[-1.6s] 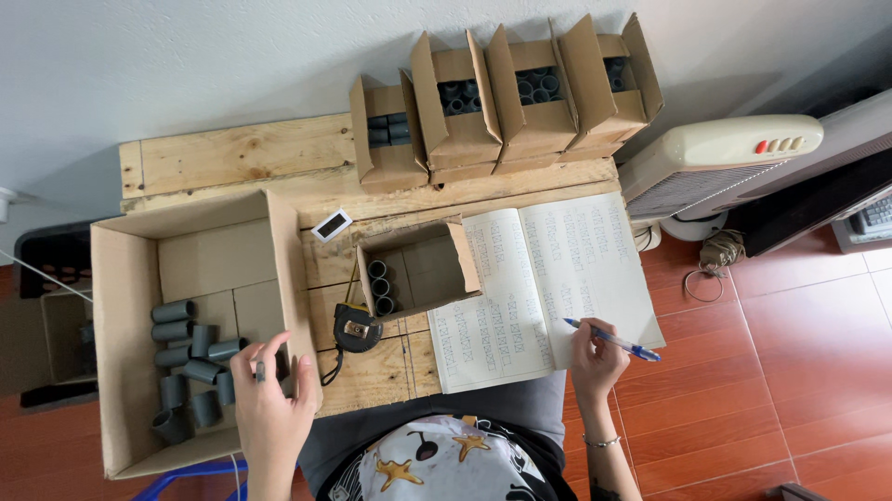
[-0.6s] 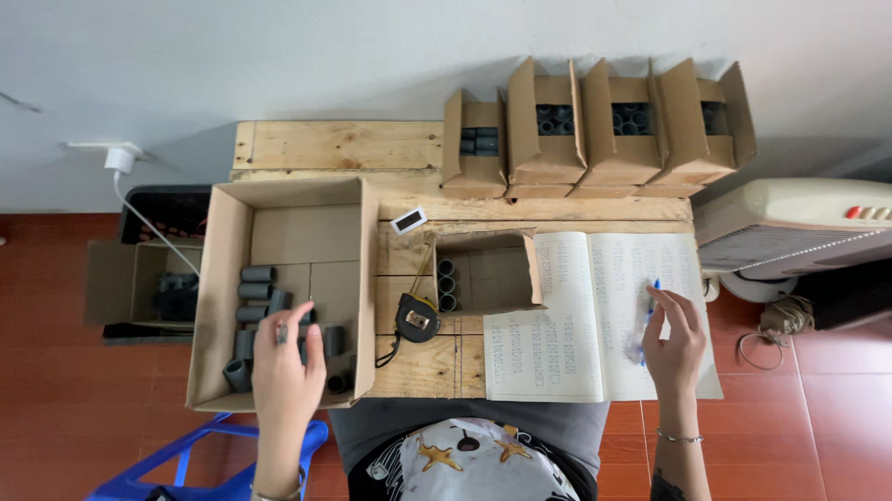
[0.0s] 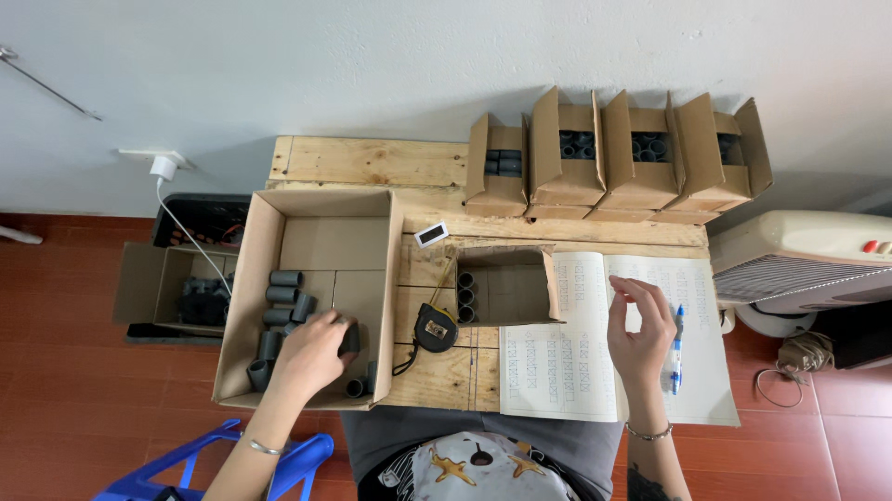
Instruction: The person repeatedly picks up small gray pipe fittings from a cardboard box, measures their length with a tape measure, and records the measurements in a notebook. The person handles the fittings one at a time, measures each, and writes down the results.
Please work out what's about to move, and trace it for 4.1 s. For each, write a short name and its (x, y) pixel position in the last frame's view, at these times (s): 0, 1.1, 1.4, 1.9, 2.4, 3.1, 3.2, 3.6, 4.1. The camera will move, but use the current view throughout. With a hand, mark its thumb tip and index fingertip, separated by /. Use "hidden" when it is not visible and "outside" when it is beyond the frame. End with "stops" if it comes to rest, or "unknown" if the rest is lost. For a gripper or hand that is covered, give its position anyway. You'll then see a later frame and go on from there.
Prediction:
black and yellow tape measure: (435, 328) (439, 321) (436, 319) (484, 336) (496, 336) stops
gray pipe fitting: (348, 338) (502, 256) (522, 252) (521, 260) stops
left hand: (351, 356)/(350, 325) (460, 343)/(438, 307) (454, 332)/(428, 298) (499, 355)/(485, 288) (507, 353)/(502, 295) stops
right hand: (620, 293)/(611, 278) (497, 268)/(501, 250) (519, 266)/(522, 244) (521, 271)/(524, 248) stops

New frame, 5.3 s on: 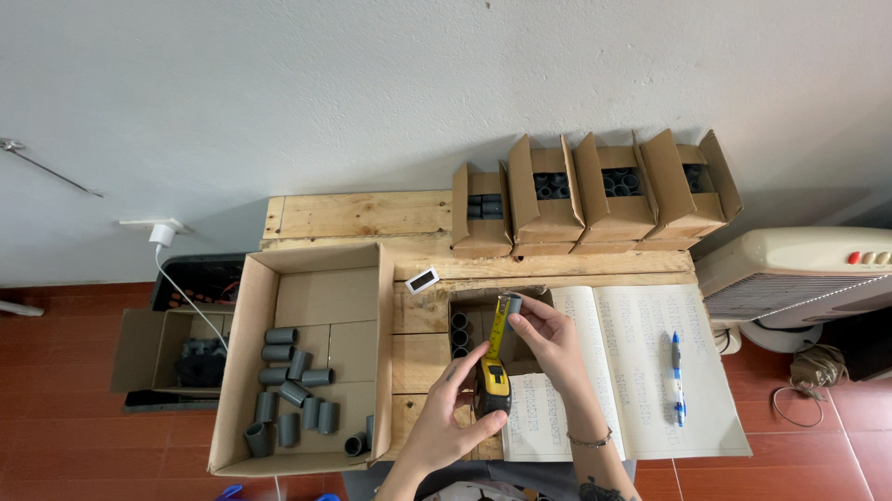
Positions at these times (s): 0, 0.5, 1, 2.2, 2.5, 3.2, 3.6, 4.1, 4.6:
right hand: (513, 316)/(508, 299) (513, 317)/(508, 299) (532, 307)/(519, 285) (528, 307)/(511, 292) (528, 309)/(512, 292) (513, 321)/(518, 295) stops

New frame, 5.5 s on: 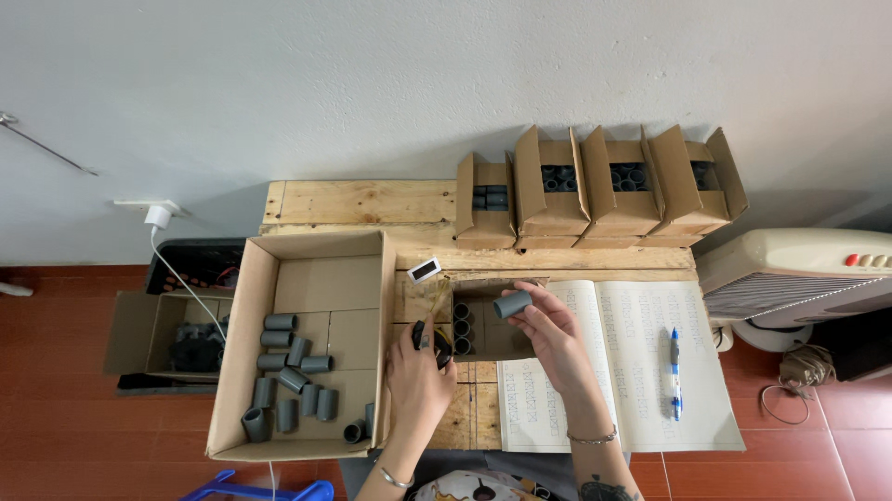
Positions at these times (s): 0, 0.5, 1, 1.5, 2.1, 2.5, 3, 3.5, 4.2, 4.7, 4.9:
blue and white pen: (675, 373) (675, 373) (675, 373) (681, 360) (703, 403) (691, 408) (703, 410) (664, 382) stops
gray pipe fitting: (511, 303) (496, 320) (485, 342) stops
gray pipe fitting: (316, 363) (316, 363) (316, 363) (316, 363) (316, 363) (316, 363) (316, 363) (316, 363) (316, 363) (318, 365) (332, 347)
left hand: (450, 361)/(428, 316) (454, 347)/(457, 324) (468, 352)/(462, 327) (472, 349)/(468, 325) (473, 350)/(469, 327) (474, 349)/(470, 326) (474, 349)/(470, 326) (473, 350)/(469, 328) (435, 358)/(432, 331) (309, 379)/(317, 366) (333, 360)/(335, 337)
right hand: (529, 309)/(516, 287) (496, 328)/(491, 312) (495, 320)/(479, 316) (671, 357)/(684, 333) (671, 400)/(661, 391) (657, 399)/(651, 401) (670, 395)/(663, 393) (686, 371)/(668, 350) (625, 348)/(612, 335) (576, 334)/(558, 326) (572, 332)/(554, 323)

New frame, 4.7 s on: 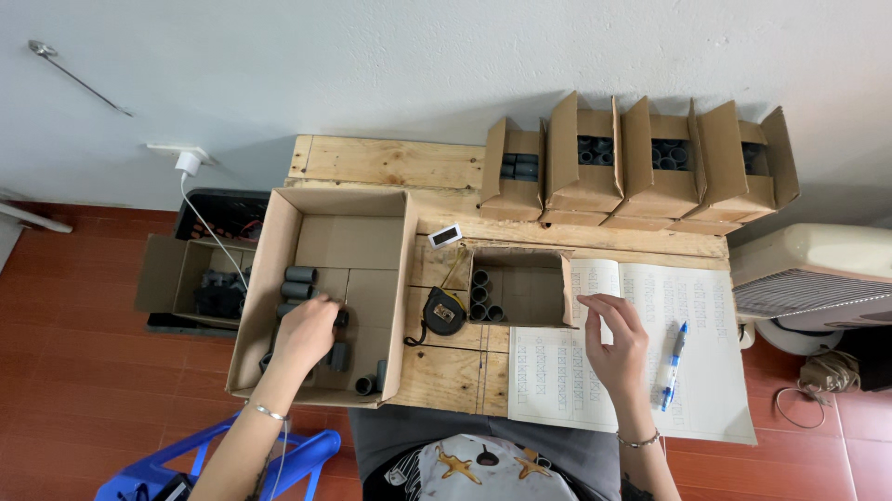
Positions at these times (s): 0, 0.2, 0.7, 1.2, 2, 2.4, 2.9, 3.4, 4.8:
black and yellow tape measure: (443, 313) (443, 313) (443, 313) (443, 313) (438, 303) (469, 330) (477, 336) (478, 336) (492, 340)
gray pipe fitting: (334, 317) (349, 301) (476, 298) (520, 264) (528, 265) (526, 268) (526, 267) stops
left hand: (325, 330)/(333, 318) (350, 312)/(352, 291) (472, 312)/(478, 276) (467, 300)/(458, 271) (461, 315)/(441, 279) (476, 347)/(482, 296) (484, 352)/(493, 300) (489, 349)/(494, 300) (502, 361)/(501, 301)
right hand: (596, 309)/(579, 299) (592, 306)/(574, 295) (480, 310)/(478, 289) (513, 275)/(518, 257) (520, 278)/(529, 255) (520, 278)/(530, 254) (523, 277)/(531, 253) (524, 278)/(532, 253) (531, 277)/(533, 251)

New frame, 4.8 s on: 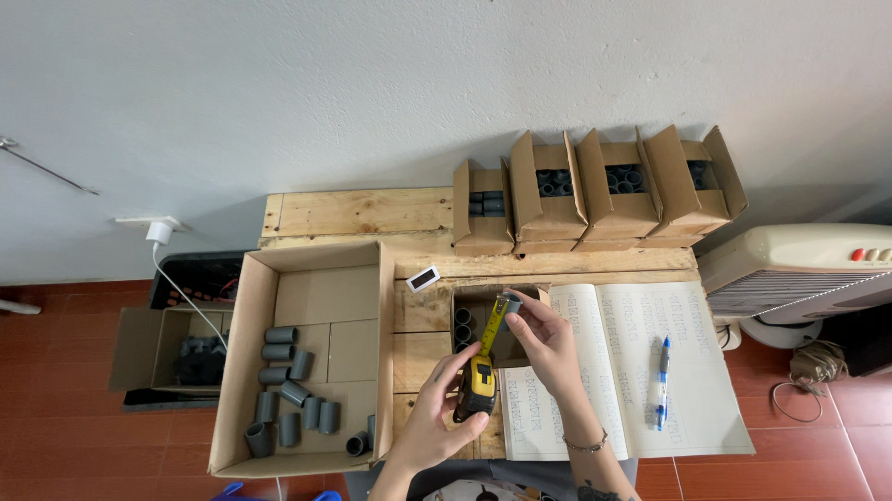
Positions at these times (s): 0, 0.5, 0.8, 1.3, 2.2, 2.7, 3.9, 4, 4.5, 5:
right hand: (508, 317)/(508, 290) (510, 317)/(508, 290) (510, 316)/(508, 290) (513, 313)/(511, 286) (525, 308)/(506, 292) (525, 307)/(505, 292) (515, 316)/(518, 290) stops

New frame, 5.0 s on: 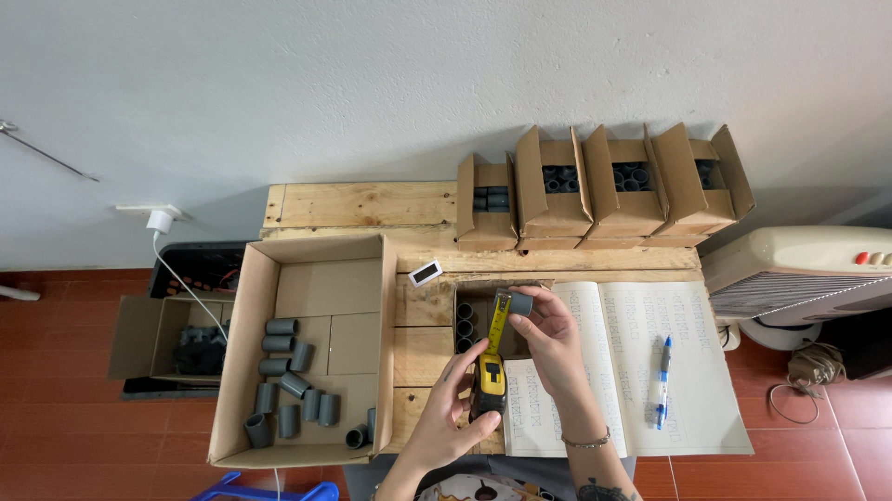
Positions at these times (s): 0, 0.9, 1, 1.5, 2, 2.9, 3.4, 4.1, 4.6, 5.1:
blue and white pen: (663, 381) (663, 381) (663, 381) (663, 381) (663, 381) (680, 396) (690, 418) (707, 417) (675, 372) (673, 371)
black and yellow tape measure: (489, 387) (453, 364) (429, 351) stops
gray pipe fitting: (514, 302) (518, 296) (520, 295) (495, 310) (483, 328) stops
left hand: (498, 409)/(489, 343) (474, 387)/(445, 328) (452, 368)/(424, 320) (444, 362)/(430, 320) (463, 350)/(460, 325) (473, 350)/(467, 326) (475, 351)/(468, 326) (474, 351)/(467, 326) (474, 352)/(467, 325) (459, 362)/(452, 333)
right hand: (513, 317)/(519, 293) (524, 310)/(524, 282) (526, 308)/(524, 278) (504, 320)/(497, 301) (487, 328)/(476, 316) (692, 382)/(675, 361) (656, 409)/(654, 409) (674, 392)/(673, 384) (696, 372)/(673, 346) (667, 357)/(645, 340)

